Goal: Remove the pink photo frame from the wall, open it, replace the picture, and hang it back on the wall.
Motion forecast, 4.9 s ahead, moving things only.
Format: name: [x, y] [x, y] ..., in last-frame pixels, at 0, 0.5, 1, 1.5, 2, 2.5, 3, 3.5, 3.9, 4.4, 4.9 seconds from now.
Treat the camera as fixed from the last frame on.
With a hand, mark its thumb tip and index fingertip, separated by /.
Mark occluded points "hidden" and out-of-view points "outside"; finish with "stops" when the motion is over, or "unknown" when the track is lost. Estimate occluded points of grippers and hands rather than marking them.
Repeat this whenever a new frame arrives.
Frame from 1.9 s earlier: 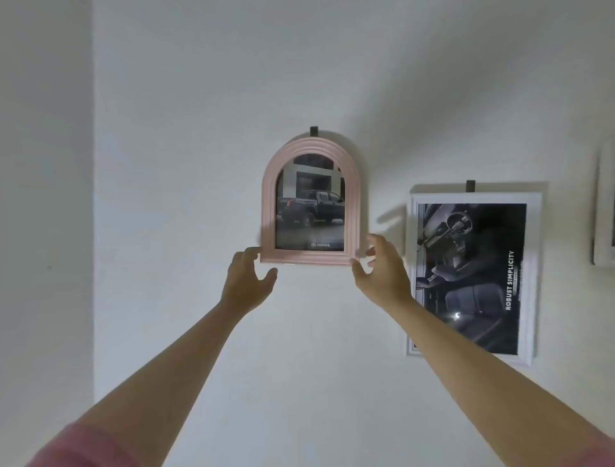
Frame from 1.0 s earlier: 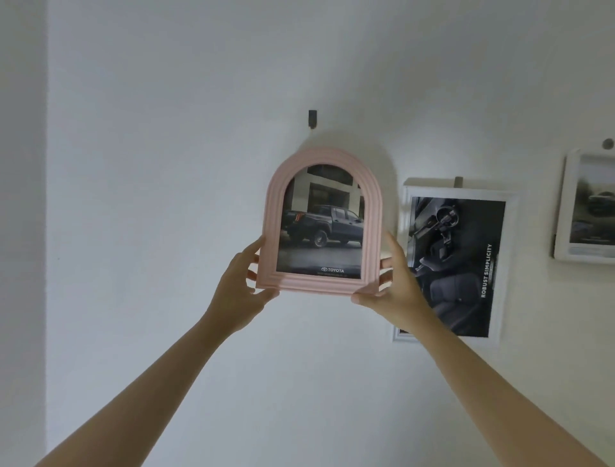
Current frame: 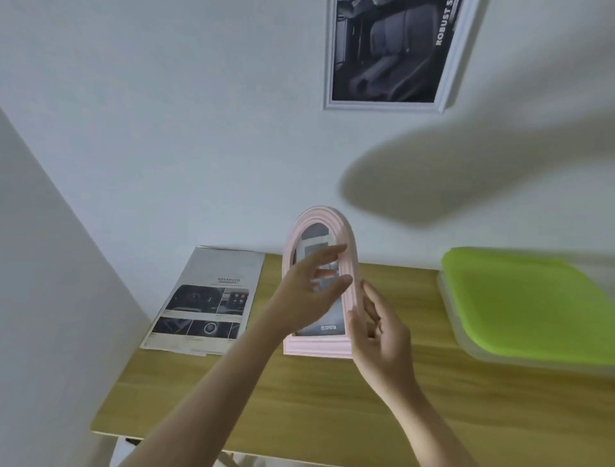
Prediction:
pink arched photo frame: [321, 284] [352, 314] [344, 327] [340, 374] [338, 373] [337, 376] [338, 376] [338, 375] [338, 375] [338, 370] [298, 351]
brown arched backing board: hidden hidden [340, 325] [339, 373] [337, 372] [336, 376] [338, 377] [338, 371] [338, 370] [338, 365] [298, 348]
left hand: [351, 276]/[349, 245] [352, 282]/[354, 267] [293, 298]/[295, 283] [313, 431]/[291, 362] [318, 431]/[291, 365] [320, 434]/[292, 364] [316, 434]/[290, 364] [317, 430]/[288, 361] [315, 433]/[291, 363] [315, 430]/[290, 363] [275, 411]/[252, 346]
right hand: [351, 313]/[360, 280] [361, 340]/[364, 312] [379, 345]/[393, 317] [362, 392]/[385, 365] [357, 401]/[381, 373] [349, 353]/[365, 331] [330, 331]/[339, 310] [327, 329]/[336, 306] [327, 326]/[337, 304] [362, 407]/[388, 379] [322, 390]/[346, 360]

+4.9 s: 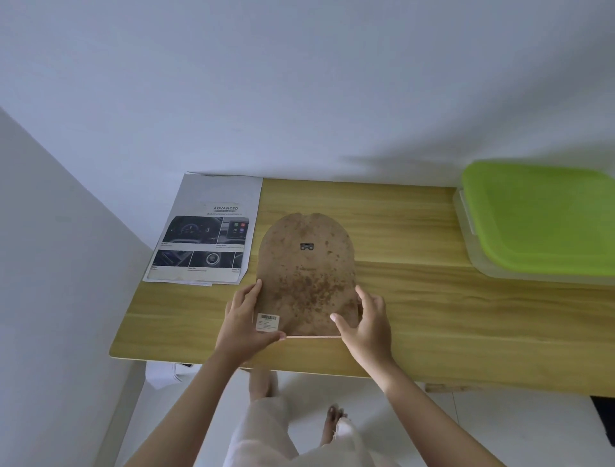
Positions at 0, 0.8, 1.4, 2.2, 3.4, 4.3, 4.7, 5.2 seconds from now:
pink arched photo frame: [307, 279] [292, 278] stops
brown arched backing board: [307, 276] [396, 271] [409, 283] [412, 278] stops
arched picture of dark pickup with stained white back: hidden [293, 281] [293, 281] [296, 281] [300, 274] [481, 345] [532, 341] [523, 335]
left hand: [288, 335]/[258, 276] [382, 321]/[351, 279] [393, 327]/[375, 311] [282, 332]/[249, 279] [273, 315]/[248, 274] [454, 375]/[444, 340] [523, 380]/[500, 340] [515, 370]/[486, 331]
right hand: [333, 315]/[357, 286] [428, 313]/[445, 289] [441, 321]/[456, 301] [319, 254]/[327, 232] [322, 239]/[320, 214] [521, 319]/[528, 303] [557, 325]/[570, 305] [552, 324]/[564, 306]

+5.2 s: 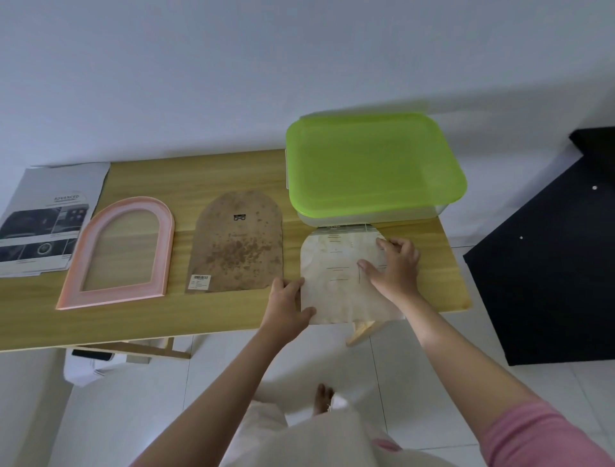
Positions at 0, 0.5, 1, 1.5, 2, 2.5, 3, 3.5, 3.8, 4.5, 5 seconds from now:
arched picture of white pickup with dashboard photos on back: [38, 232] [38, 232] [38, 232] [38, 232] [38, 233] [15, 228] [41, 227] [107, 248] [110, 250] [99, 251] [99, 251]
left hand: [315, 306]/[300, 276] [281, 297]/[271, 273] [76, 267]/[68, 250] outside [5, 268]/outside [1, 266]/outside [3, 260]/[1, 242] [68, 282]/[72, 265] [72, 283]/[78, 264] [97, 267]/[97, 251] [203, 277]/[195, 257]
right hand: [360, 261]/[378, 243] [328, 255]/[337, 240] [134, 233]/[141, 218] [56, 209]/[72, 191] [65, 222]/[81, 191] [52, 197]/[34, 180] [90, 195]/[84, 174] [150, 218]/[157, 200] [151, 222]/[160, 205] [164, 220]/[174, 202] [263, 253]/[282, 233]

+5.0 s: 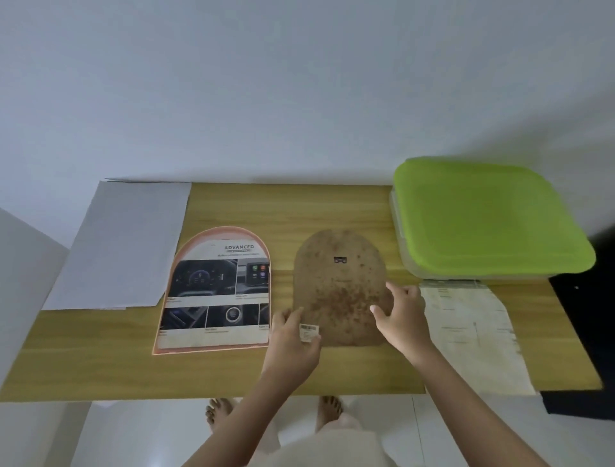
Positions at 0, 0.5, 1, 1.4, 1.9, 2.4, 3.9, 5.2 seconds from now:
pink arched photo frame: [217, 292] [217, 292] [217, 292] [217, 292] [217, 291] [216, 289] [197, 280] outside
brown arched backing board: [340, 289] [338, 289] [264, 287] [227, 288] [228, 291] [228, 288] [233, 281] hidden
arched picture of white pickup with dashboard photos on back: [217, 294] [217, 294] [217, 294] hidden hidden hidden hidden outside
left hand: [319, 331]/[300, 303] [312, 327]/[292, 297] [229, 332]/[206, 297] [181, 330]/[167, 298] [171, 328]/[166, 304] [170, 327]/[170, 306] [180, 296]/[182, 270] outside
right hand: [372, 304]/[388, 282] [368, 310]/[387, 279] [288, 305]/[310, 269] [244, 305]/[270, 272] [242, 315]/[271, 278] [242, 315]/[269, 277] [204, 244]/[243, 213] outside

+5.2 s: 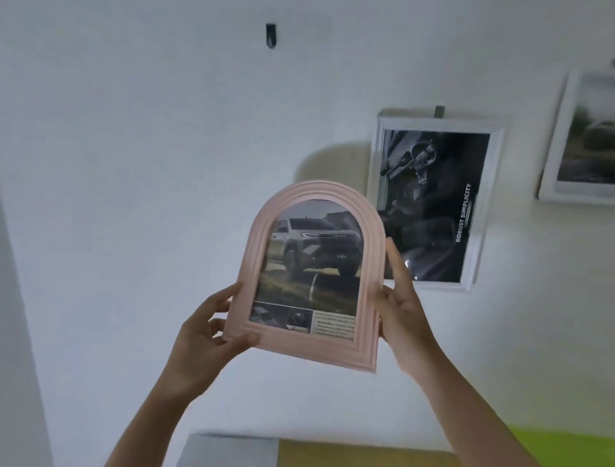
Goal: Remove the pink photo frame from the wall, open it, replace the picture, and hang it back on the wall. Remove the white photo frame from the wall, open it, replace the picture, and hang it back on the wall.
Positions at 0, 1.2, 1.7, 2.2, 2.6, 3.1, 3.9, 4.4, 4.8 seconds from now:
pink arched photo frame: [309, 275] [264, 129] [268, 127] [268, 127] [268, 127] [268, 127] hidden hidden hidden
arched picture of white pickup with dashboard photos on back: [307, 269] [264, 130] [269, 129] [269, 129] [269, 129] [269, 129] hidden hidden hidden
white rectangular photo frame: [432, 203] [432, 203] [432, 203] [432, 203] [427, 209] [419, 230] outside outside outside
left hand: [257, 339]/[245, 286] [230, 194]/[211, 154] [257, 216]/[234, 184] [371, 266]/[359, 232] [370, 267]/[362, 233] [348, 290]/[345, 252] outside [456, 447]/[444, 405] [442, 442]/[427, 408]
right hand: [366, 279]/[383, 236] [318, 152]/[325, 123] [336, 182]/[346, 152] [450, 248]/[488, 227] [444, 258]/[484, 234] [457, 275]/[478, 249] outside/[479, 435] outside outside

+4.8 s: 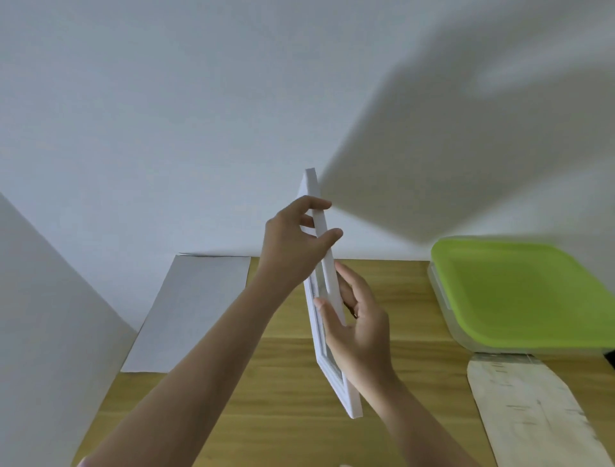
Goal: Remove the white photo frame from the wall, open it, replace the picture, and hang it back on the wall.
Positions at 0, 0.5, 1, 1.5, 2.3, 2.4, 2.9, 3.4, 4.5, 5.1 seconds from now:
white rectangular photo frame: [327, 292] [307, 295] [318, 313] [329, 345] [310, 342] [303, 337] [294, 328] [290, 320] [287, 323] [287, 330]
brown rectangular backing board: hidden [316, 292] [318, 313] [330, 345] [310, 342] [304, 337] [294, 328] [290, 320] [287, 318] [295, 308]
left hand: [340, 227]/[333, 202] [270, 234]/[268, 204] [258, 269]/[256, 244] [291, 382]/[278, 341] [275, 374]/[263, 335] [270, 369]/[258, 331] [259, 359]/[251, 322] [254, 338]/[249, 312] [236, 336]/[244, 313] [245, 320]/[250, 297]
right hand: [319, 300]/[333, 265] [337, 277]/[352, 253] [351, 304]/[374, 274] [359, 341]/[378, 318] [340, 347]/[357, 330] [333, 352]/[350, 328] [331, 403]/[346, 347] [321, 389]/[337, 338] [321, 389]/[334, 341] [335, 359]/[347, 335]

